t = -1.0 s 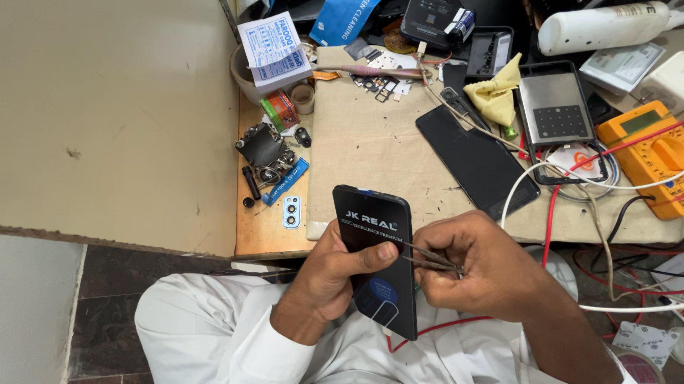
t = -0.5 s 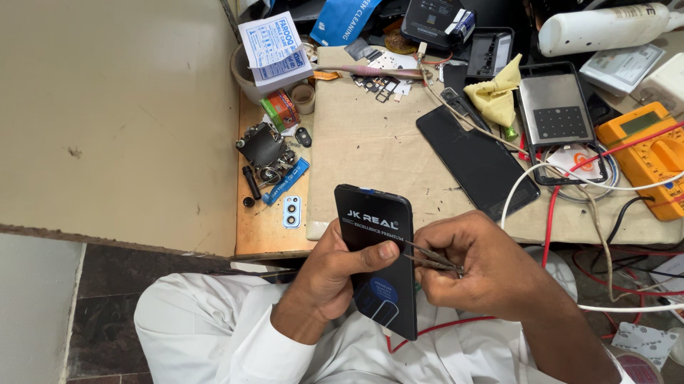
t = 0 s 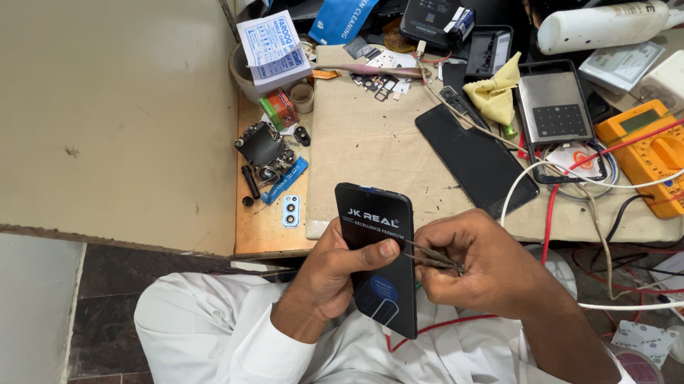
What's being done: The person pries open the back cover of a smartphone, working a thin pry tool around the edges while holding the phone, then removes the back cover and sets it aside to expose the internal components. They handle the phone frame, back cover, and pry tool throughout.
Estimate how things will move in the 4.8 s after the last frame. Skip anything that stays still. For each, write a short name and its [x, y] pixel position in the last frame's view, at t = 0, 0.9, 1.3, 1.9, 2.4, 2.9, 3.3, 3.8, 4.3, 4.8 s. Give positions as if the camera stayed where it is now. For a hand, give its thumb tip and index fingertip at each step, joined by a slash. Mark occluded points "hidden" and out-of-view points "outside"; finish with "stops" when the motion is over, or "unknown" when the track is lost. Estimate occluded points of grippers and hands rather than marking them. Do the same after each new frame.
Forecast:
black smartphone with JK REAL screen film: [377, 258] [380, 257] [384, 248] [377, 226] [378, 226] [351, 199] [358, 196] [364, 194] [366, 192] [359, 191]
metal tweezers: [434, 257] [437, 254] [428, 220] [438, 197] [446, 177] [437, 184] stops
red charging cable with white plug: [449, 322] [449, 323] [451, 325] [455, 326] [454, 331] [439, 339] [433, 325] [426, 325] [421, 328] [430, 337]
left hand: [393, 248]/[393, 234] [396, 241]/[397, 233] [396, 219]/[400, 220] [387, 197]/[392, 202] [386, 194]/[391, 192] [344, 168]/[348, 164] [352, 163]/[366, 160] [305, 164]/[382, 138] [309, 167]/[385, 148] [298, 170]/[374, 145]
right hand: [428, 286]/[427, 286] [429, 279]/[423, 280] [420, 249]/[411, 248] [442, 231]/[423, 216] [438, 201]/[462, 150] [413, 279]/[408, 258] [413, 257]/[406, 257] [418, 256]/[413, 259] [412, 254]/[406, 258] [409, 260]/[413, 254]

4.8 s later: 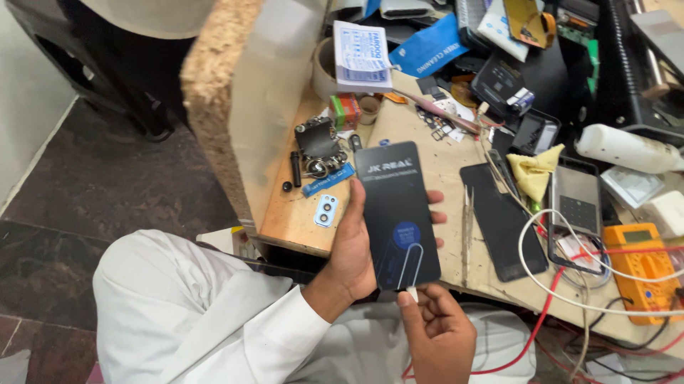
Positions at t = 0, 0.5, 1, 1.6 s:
black smartphone with JK REAL screen film: [398, 217] [394, 217] [428, 221] [402, 235]
red charging cable with white plug: [407, 373] [489, 381] outside outside
left hand: [349, 178]/[423, 180] [343, 184]/[412, 178] [386, 201]/[412, 186] [391, 255]/[368, 210]
right hand: [407, 294]/[411, 289] [410, 290]/[424, 281] [430, 299]/[442, 279] [441, 286]/[419, 286]

